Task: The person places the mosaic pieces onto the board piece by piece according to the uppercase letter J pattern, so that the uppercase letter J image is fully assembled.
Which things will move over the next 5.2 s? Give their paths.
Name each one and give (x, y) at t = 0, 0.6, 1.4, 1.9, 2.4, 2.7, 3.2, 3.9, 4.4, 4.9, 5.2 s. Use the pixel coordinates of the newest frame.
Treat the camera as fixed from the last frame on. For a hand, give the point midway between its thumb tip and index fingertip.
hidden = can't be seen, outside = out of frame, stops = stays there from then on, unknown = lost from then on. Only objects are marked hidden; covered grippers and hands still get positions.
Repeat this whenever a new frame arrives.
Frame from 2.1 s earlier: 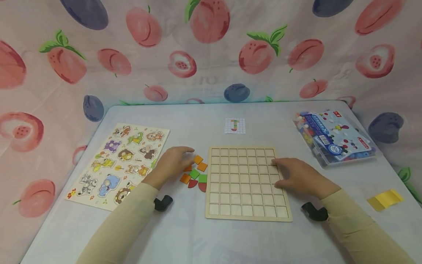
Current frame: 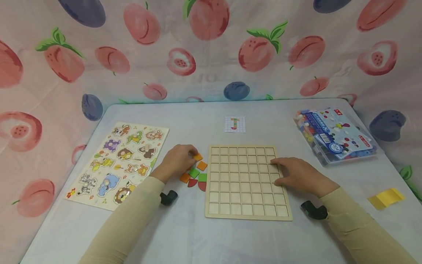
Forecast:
orange square tile: (198, 158) (197, 157) (203, 157) (211, 157) (218, 158) (221, 159) (228, 160) (232, 160) stops
left hand: (198, 158) (199, 157) (203, 157) (211, 157) (218, 157) (222, 158) (228, 159) (232, 158) stops

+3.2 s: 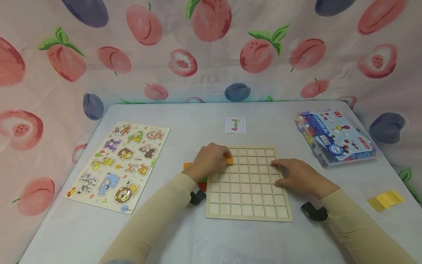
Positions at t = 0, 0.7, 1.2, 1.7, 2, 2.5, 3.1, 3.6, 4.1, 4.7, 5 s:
left hand: (229, 160) (233, 158) (234, 158) (235, 158) (235, 158) (235, 158) (235, 158) (235, 158) (234, 157) (222, 156) (215, 156)

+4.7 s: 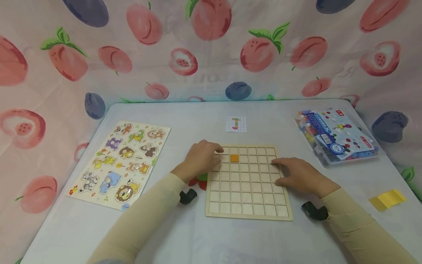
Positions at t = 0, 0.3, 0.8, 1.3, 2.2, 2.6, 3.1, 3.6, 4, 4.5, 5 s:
left hand: (222, 155) (216, 155) (207, 157) (201, 161) (199, 168) (199, 169) (200, 169) (201, 169) (200, 168) stops

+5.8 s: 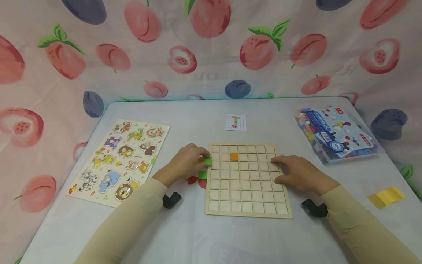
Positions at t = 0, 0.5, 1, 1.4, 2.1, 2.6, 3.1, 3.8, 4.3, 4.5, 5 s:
green square tile: (208, 161) (219, 161) (229, 160) (235, 159) (240, 158) (242, 158) stops
left hand: (208, 161) (220, 160) (231, 158) (237, 158) (241, 156) stops

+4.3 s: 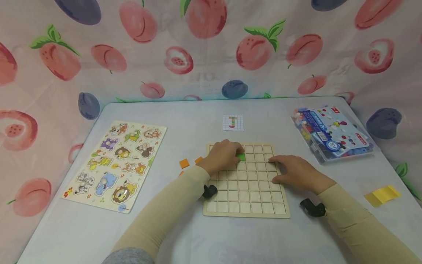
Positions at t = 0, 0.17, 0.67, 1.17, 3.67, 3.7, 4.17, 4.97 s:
left hand: (241, 155) (241, 155) (239, 154) (234, 154) (201, 160) (201, 160) (201, 161) (198, 159)

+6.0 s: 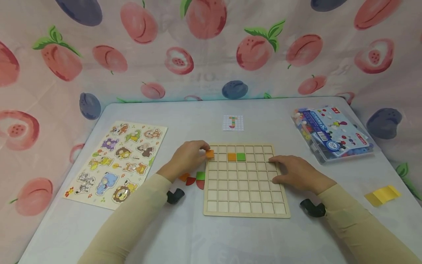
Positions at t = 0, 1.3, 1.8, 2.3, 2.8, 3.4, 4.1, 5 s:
orange square tile: (210, 154) (233, 156) (239, 156) (242, 156) (246, 157) (249, 157) stops
left hand: (210, 153) (233, 154) (239, 154) (242, 154) (246, 155) stops

